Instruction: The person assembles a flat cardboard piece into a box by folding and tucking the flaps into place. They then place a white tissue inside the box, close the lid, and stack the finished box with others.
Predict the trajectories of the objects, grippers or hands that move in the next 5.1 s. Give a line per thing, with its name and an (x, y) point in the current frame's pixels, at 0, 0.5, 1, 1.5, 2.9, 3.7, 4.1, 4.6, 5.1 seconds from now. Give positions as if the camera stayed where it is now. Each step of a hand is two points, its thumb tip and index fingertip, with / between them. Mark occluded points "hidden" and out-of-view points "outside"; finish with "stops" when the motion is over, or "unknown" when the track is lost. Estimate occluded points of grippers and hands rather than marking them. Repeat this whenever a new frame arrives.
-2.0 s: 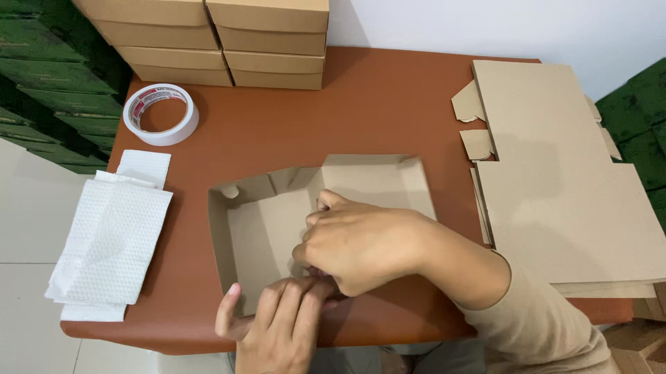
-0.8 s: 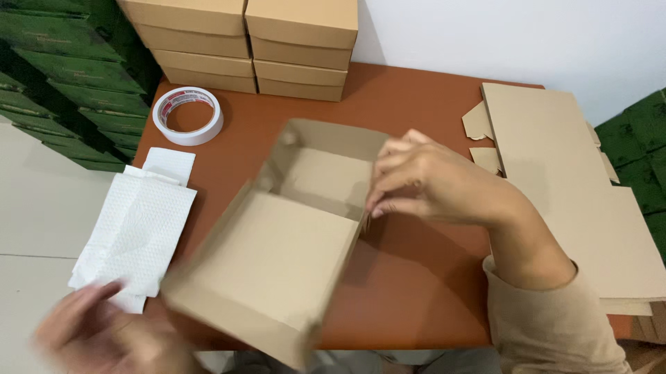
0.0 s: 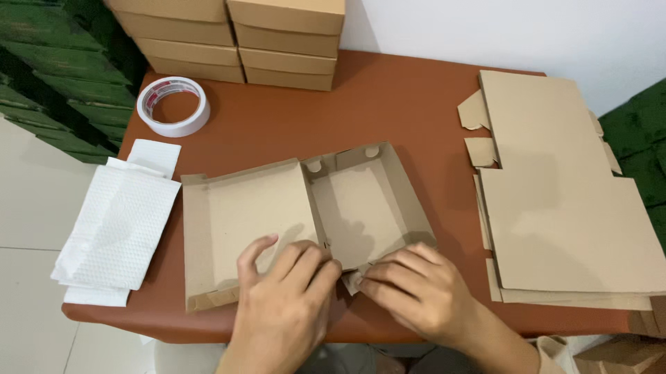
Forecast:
brown cardboard box with hinged lid: (307, 223) (333, 218) (351, 230) (359, 228) (330, 236) (376, 193) (405, 150) (421, 130) (421, 131)
left hand: (318, 269)/(332, 277) (359, 265)/(344, 284) (342, 265)/(348, 284) (360, 264)/(356, 275) (362, 291)/(363, 289) (392, 270)/(388, 218) (347, 223)/(346, 212) (367, 209)/(356, 204) (361, 205)/(355, 200)
right hand: (370, 284)/(359, 280) (388, 302)/(386, 308) (401, 302)/(400, 321) (403, 300)/(403, 316) (368, 272)/(373, 271) (399, 232)/(394, 232) (438, 190)/(439, 191) (390, 192)/(386, 189) (389, 207)/(380, 207)

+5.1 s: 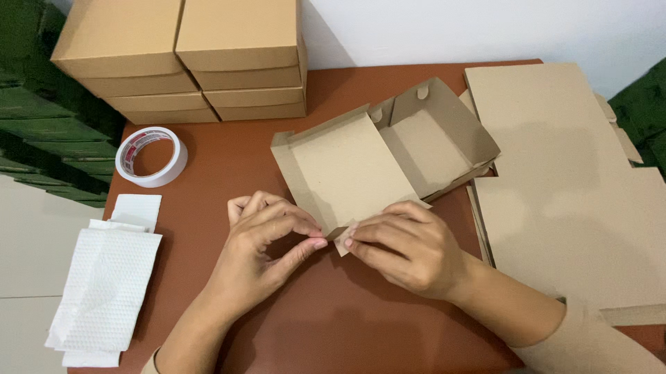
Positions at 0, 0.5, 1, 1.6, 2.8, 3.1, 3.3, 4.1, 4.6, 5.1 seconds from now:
brown cardboard box with hinged lid: (385, 158) (386, 154) (385, 152) (386, 151) (387, 152) (392, 153) (398, 155) (394, 238) (380, 204) (351, 205)
left hand: (328, 246)/(322, 241) (323, 237)/(324, 234) (323, 240)/(324, 237) (328, 239)/(326, 236) (334, 259)/(331, 243) (345, 266)/(339, 253) (349, 268)/(343, 256) (296, 263)/(333, 271) (356, 290)/(349, 285) (365, 287)/(363, 285)
right hand: (356, 248)/(349, 246) (343, 243)/(356, 254) (341, 243)/(354, 256) (337, 241)/(352, 254) (338, 236)/(339, 232) (354, 241)/(356, 240) (357, 240)/(363, 243) (382, 363)/(395, 310) (393, 327)/(399, 285) (420, 296)/(420, 303)

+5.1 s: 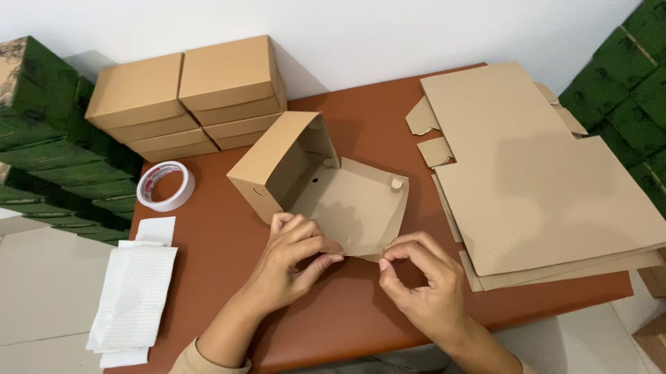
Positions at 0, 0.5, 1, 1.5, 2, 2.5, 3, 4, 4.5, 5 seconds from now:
brown cardboard box with hinged lid: (321, 192) (338, 204) (354, 212) (330, 220) (323, 222) (321, 227) (329, 228) (329, 240) (304, 245) (308, 223)
left hand: (341, 258)/(339, 257) (378, 276)/(372, 276) (385, 285)/(386, 293) (381, 292)/(388, 296) (380, 291)/(382, 299) (383, 300)/(390, 300) (392, 303)/(386, 302) (318, 309)/(307, 266) (256, 317)/(237, 292) (345, 322)/(337, 311)
right hand: (385, 259)/(387, 264) (398, 261)/(394, 257) (410, 275)/(402, 275) (400, 275)/(391, 280) (399, 282)/(389, 287) (391, 289)/(396, 299) (389, 285)/(395, 285) (440, 282)/(406, 280) (398, 253)/(396, 250) (370, 146)/(371, 119)

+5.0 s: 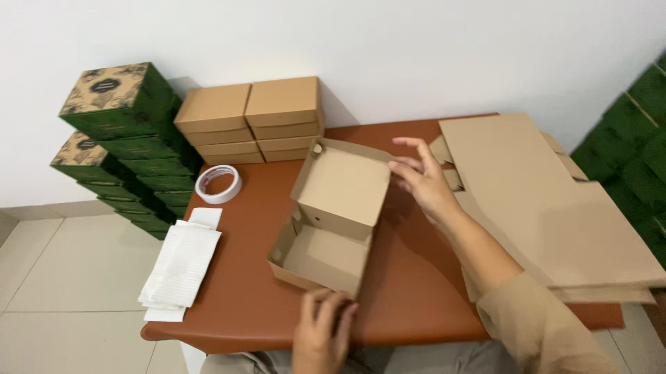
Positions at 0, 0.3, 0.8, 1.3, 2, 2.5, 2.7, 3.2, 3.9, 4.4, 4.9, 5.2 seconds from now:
brown cardboard box with hinged lid: (333, 218) (341, 216) (355, 220) (354, 221) (353, 218) (354, 218) (348, 217) (348, 214) (349, 213) (350, 206) (348, 207) (349, 215)
white tissue: (182, 265) (182, 265) (182, 265) (184, 257) (188, 261) (301, 231) (352, 250) (356, 265) (355, 261) (341, 243) stops
left hand: (353, 308)/(348, 297) (387, 288)/(382, 281) (215, 284)/(193, 272) (182, 282)/(191, 281) (168, 284)/(175, 283) (280, 236)/(291, 239) (329, 231)/(340, 235) (321, 250)/(333, 234) (338, 272)/(351, 243) (305, 193)/(295, 181) (304, 200)/(300, 201) (297, 216)/(298, 210)
right hand: (390, 163)/(393, 144) (382, 180)/(387, 146) (391, 184)/(393, 152) (392, 183)/(394, 153) (392, 181)/(394, 153) (398, 179)/(406, 153) (393, 181)/(403, 151) (390, 182)/(399, 151) (390, 183)/(398, 151) (398, 175)/(405, 144) (390, 192)/(387, 164) (398, 200)/(391, 173)

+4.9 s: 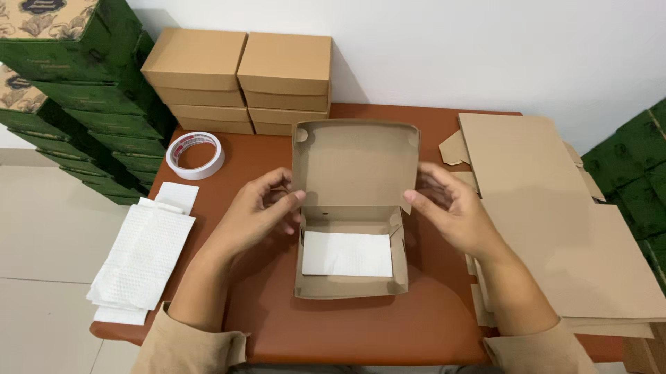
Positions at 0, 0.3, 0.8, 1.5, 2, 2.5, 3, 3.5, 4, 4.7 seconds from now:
brown cardboard box with hinged lid: (353, 210) (356, 218) (344, 217) (339, 247) (342, 248) (346, 250) (348, 258) (342, 276) (286, 200) (210, 23)
left hand: (301, 195)/(295, 195) (291, 213)/(292, 206) (285, 206)/(299, 190) (255, 255)/(295, 215) (293, 300)/(300, 264) (299, 296)/(303, 271) (303, 311)/(283, 236) (261, 283)/(263, 231) (167, 284)/(189, 225) (237, 265)/(234, 236)
right hand: (406, 199)/(405, 163) (413, 208)/(407, 175) (407, 207)/(394, 181) (406, 240)/(381, 233) (398, 293)/(384, 257) (401, 288)/(388, 262) (389, 303)/(388, 281) (376, 333)/(375, 313) (300, 259)/(294, 255) (228, 61)/(196, 39)

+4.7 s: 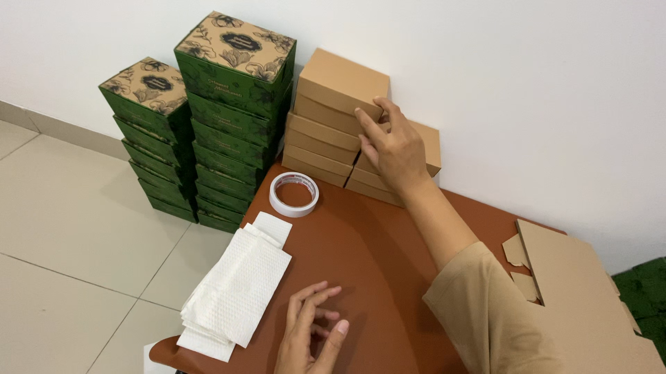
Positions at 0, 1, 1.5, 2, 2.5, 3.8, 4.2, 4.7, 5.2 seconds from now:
flat cardboard box blank: (578, 312) (578, 312) (578, 312) (578, 312) (584, 340) (625, 346) (512, 361) (442, 333) (437, 319)
left hand: (342, 324)/(339, 291) (369, 338)/(362, 293) (364, 345)/(361, 300) (365, 346)/(363, 301) (353, 344)/(356, 296) (366, 339)/(370, 304) outside outside outside
right hand: (368, 131)/(360, 111) (542, 368)/(561, 339) outside/(566, 343) outside/(583, 358) outside outside outside outside outside

